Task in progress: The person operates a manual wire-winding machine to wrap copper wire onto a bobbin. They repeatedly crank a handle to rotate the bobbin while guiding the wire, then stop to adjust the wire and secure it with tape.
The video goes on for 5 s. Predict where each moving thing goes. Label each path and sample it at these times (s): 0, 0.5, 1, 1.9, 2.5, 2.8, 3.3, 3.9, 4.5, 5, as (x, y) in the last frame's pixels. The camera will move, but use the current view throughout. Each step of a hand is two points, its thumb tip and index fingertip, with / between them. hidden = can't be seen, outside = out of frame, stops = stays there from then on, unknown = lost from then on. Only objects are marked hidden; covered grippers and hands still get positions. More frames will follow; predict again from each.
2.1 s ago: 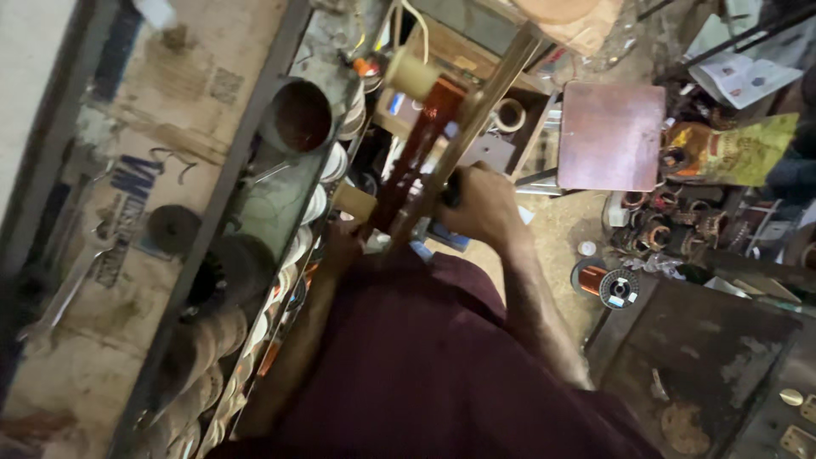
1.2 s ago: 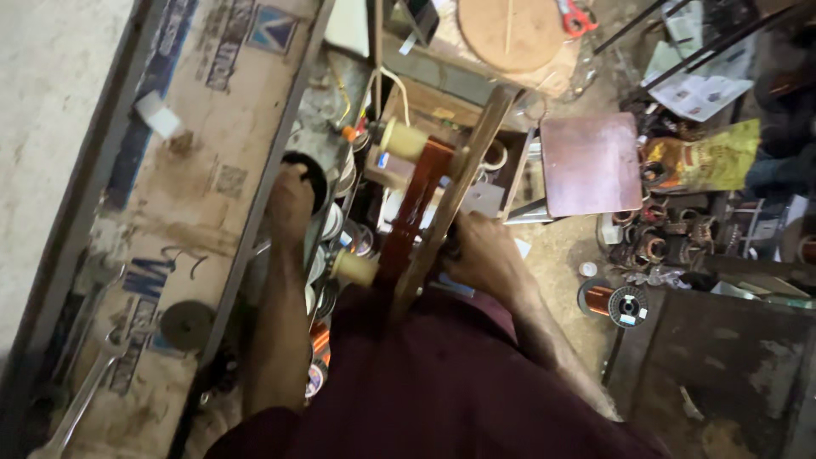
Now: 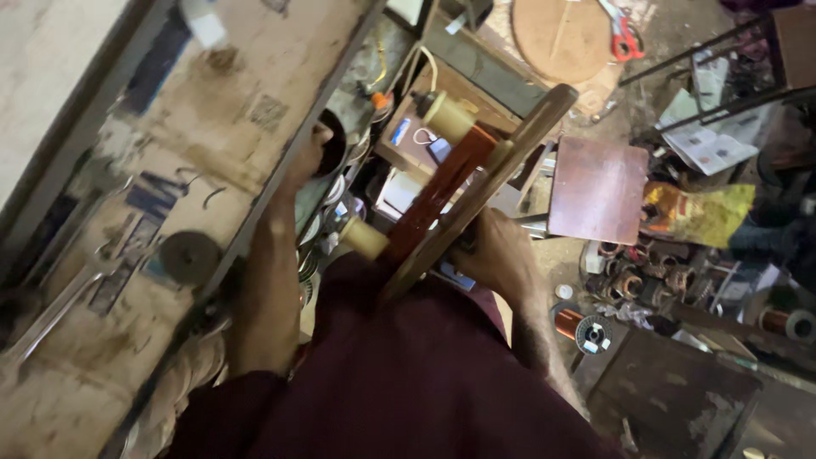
short piece of tie wire: hidden hidden (415, 201) (426, 196) (436, 199) (449, 203) (442, 200) (445, 208) (432, 220) hidden
left hand: (333, 129)/(321, 125) (261, 136)/(267, 134) (410, 207)/(408, 202) (441, 216)/(453, 196) (421, 195)/(427, 183) (440, 200)/(445, 190) (436, 193)/(441, 183) (436, 197)/(443, 192) (417, 228)/(414, 208) (366, 263)/(370, 271)
right hand: (453, 246)/(468, 218) (489, 231)/(507, 184) (420, 217)/(423, 199) (474, 248)/(479, 249) (450, 203)/(455, 192) (461, 201)/(463, 186) (440, 211)/(456, 186) (456, 208)/(465, 180) (531, 211)/(545, 198) (466, 298)/(496, 274)

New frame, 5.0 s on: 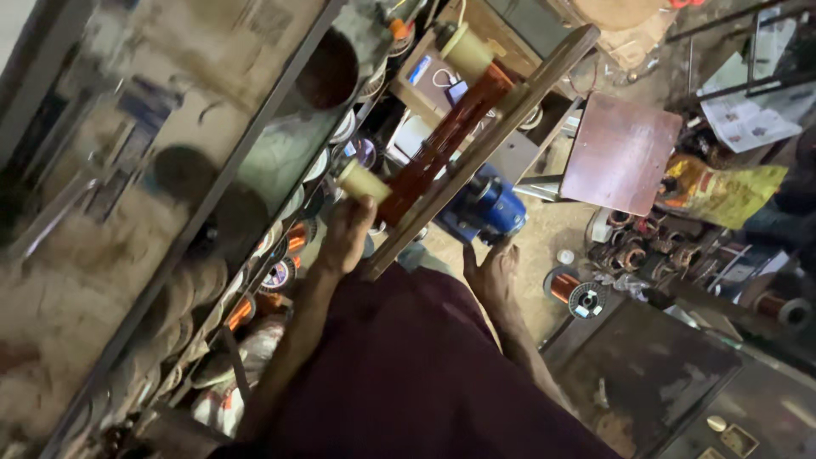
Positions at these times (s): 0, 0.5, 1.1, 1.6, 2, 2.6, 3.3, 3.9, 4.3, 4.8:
wooden winding frame with copper coil: (459, 143) (490, 154) (489, 129) (494, 128) (466, 106) (441, 110) (427, 144) (419, 121) (429, 140) (422, 128)
dark metal crank handle: (502, 242) (518, 228) (551, 231) (569, 177) (506, 230) (548, 205) (502, 247) (523, 200) (497, 245) (541, 194)
left hand: (370, 203)/(374, 212) (341, 251)/(341, 257) (360, 235)/(359, 238) (357, 238)/(352, 247) (335, 240)/(334, 250) (336, 216)/(334, 237) (327, 234)/(326, 247) (327, 231)/(325, 248) (330, 238)/(326, 248) (332, 234)/(332, 242)
right hand: (468, 249)/(501, 228) (491, 237)/(540, 212) (581, 233)/(575, 227) (580, 161)/(582, 159) (490, 240)/(489, 233) (581, 175)/(587, 179) (497, 261)/(496, 259) (536, 182)/(538, 182) (492, 269)/(491, 260) (563, 167)/(569, 170)

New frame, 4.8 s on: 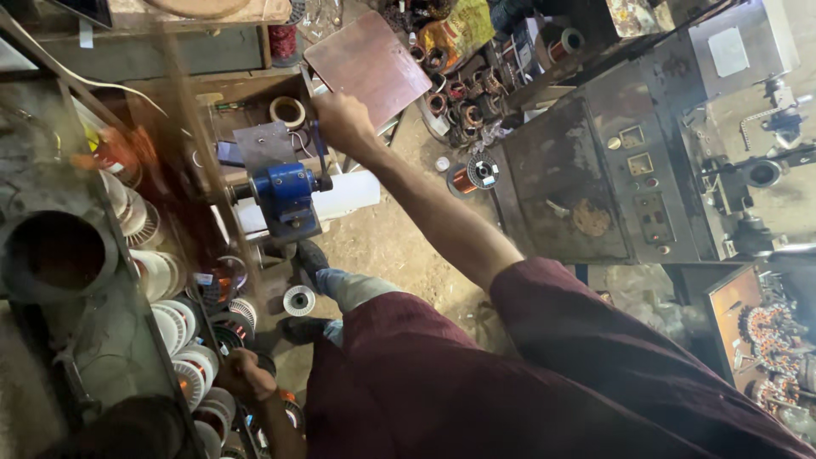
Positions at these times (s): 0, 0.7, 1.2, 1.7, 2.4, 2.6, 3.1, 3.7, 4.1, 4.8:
wooden winding frame with copper coil: (179, 204) (177, 204) (180, 202) (175, 201) (197, 165) (215, 168) (228, 169) (213, 160) (211, 158) (220, 160)
dark metal crank handle: (320, 147) (338, 187) (321, 173) (341, 196) (336, 189) (354, 204) (336, 121) (349, 184) (335, 126) (348, 180)
left hand: (237, 350)/(248, 354) (233, 351)/(249, 361) (227, 354)/(241, 351) (238, 348)/(248, 354) (240, 336)/(252, 341) (246, 327)/(258, 339) (247, 321)/(265, 338) (246, 319)/(262, 325) (243, 318)/(262, 321) (245, 317)/(262, 337)
right hand: (306, 115)/(313, 113) (349, 173)/(340, 172) (315, 162)/(316, 158) (355, 188)/(348, 184) (333, 198)/(325, 194) (369, 218)/(356, 216) (333, 99)/(329, 95) (363, 198)/(360, 195) (332, 99)/(326, 100) (366, 192)/(356, 188)

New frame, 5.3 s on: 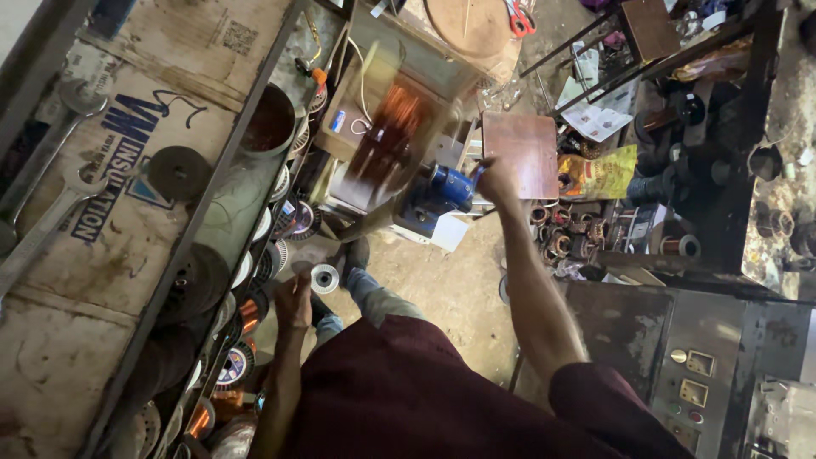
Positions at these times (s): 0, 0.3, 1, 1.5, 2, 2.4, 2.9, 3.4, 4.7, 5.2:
wooden winding frame with copper coil: (393, 140) (400, 141) (398, 137) (396, 137) (380, 155) (381, 144) (379, 147) (371, 158) (391, 131) (392, 143)
dark metal crank handle: (478, 173) (453, 224) (484, 174) (458, 231) (485, 178) (450, 220) (483, 200) (453, 210) (448, 233) (496, 187)
left hand: (308, 266)/(307, 290) (306, 274)/(310, 293) (307, 270)/(305, 293) (308, 269)/(305, 295) (310, 266)/(311, 270) (303, 273)/(307, 287) (304, 265)/(304, 287) (300, 274)/(298, 290) (307, 268)/(307, 289) (315, 263)/(315, 280)
right hand: (466, 162)/(462, 162) (445, 234)/(441, 228) (486, 159)/(483, 160) (453, 252)/(447, 248) (493, 157)/(490, 155) (442, 226)/(445, 222) (512, 188)/(506, 181) (443, 206)/(447, 203) (442, 246)/(439, 243) (523, 167)/(516, 163)

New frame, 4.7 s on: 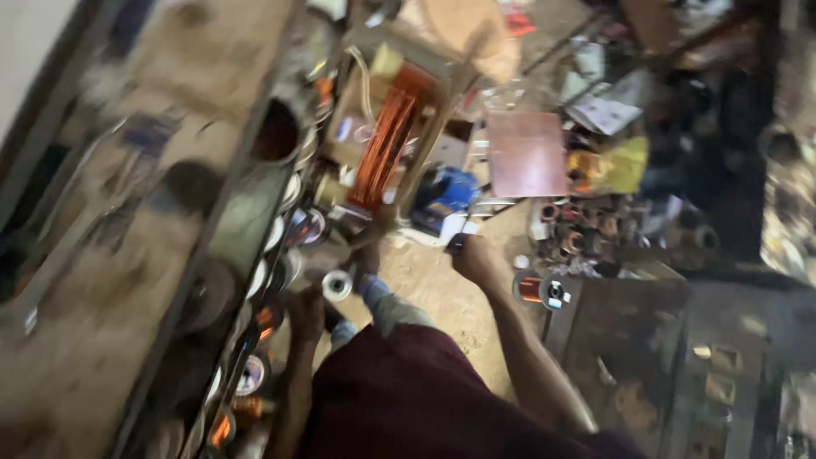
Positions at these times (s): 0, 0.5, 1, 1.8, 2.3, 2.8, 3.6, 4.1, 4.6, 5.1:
wooden winding frame with copper coil: (398, 138) (399, 150) (402, 162) (399, 142) (405, 146) (403, 157) (382, 163) (359, 171) (356, 176) (366, 168)
dark metal crank handle: (459, 236) (506, 188) (477, 206) (479, 209) hidden hidden hidden hidden hidden hidden
left hand: (322, 277)/(323, 298) (329, 272)/(329, 289) (325, 280)/(332, 287) (327, 274)/(332, 288) (327, 273)/(329, 289) (330, 252)/(332, 269) (307, 242)/(307, 242) (260, 137)/(256, 121) (259, 140)/(255, 126) (257, 139)/(253, 138)
right hand: (454, 249)/(450, 246) (531, 166)/(524, 162) (455, 203)/(465, 201) (466, 213)/(467, 172) (430, 181)/(441, 169) (420, 188)/(432, 178) (399, 200)/(417, 184) (398, 200)/(406, 184) (395, 205)/(404, 186) (400, 198)/(408, 184)

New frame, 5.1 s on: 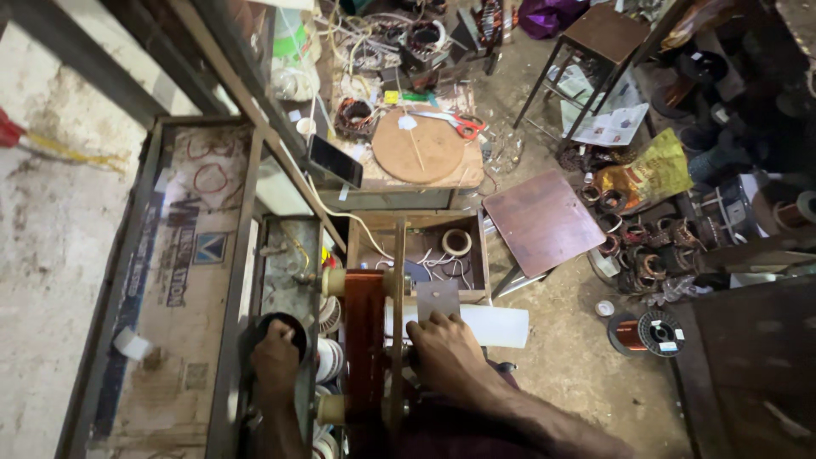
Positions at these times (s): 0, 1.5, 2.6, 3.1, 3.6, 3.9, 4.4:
wooden winding frame with copper coil: (374, 342) (374, 323) (379, 327) stops
short piece of tie wire: hidden (382, 354) (414, 350) (415, 351) (410, 350) (401, 351) (400, 353)
left hand: (288, 331)/(285, 331) (360, 347)/(368, 346) (397, 353)/(395, 340) (408, 358)/(407, 346) (401, 353)/(402, 340) (390, 351)/(395, 339) (386, 353)/(392, 344)
right hand: (416, 357)/(418, 340) (397, 357)/(395, 348) (439, 357)/(433, 345) (421, 368)/(413, 353) (425, 367)/(419, 351) (412, 369)/(405, 352) (410, 368)/(405, 354)

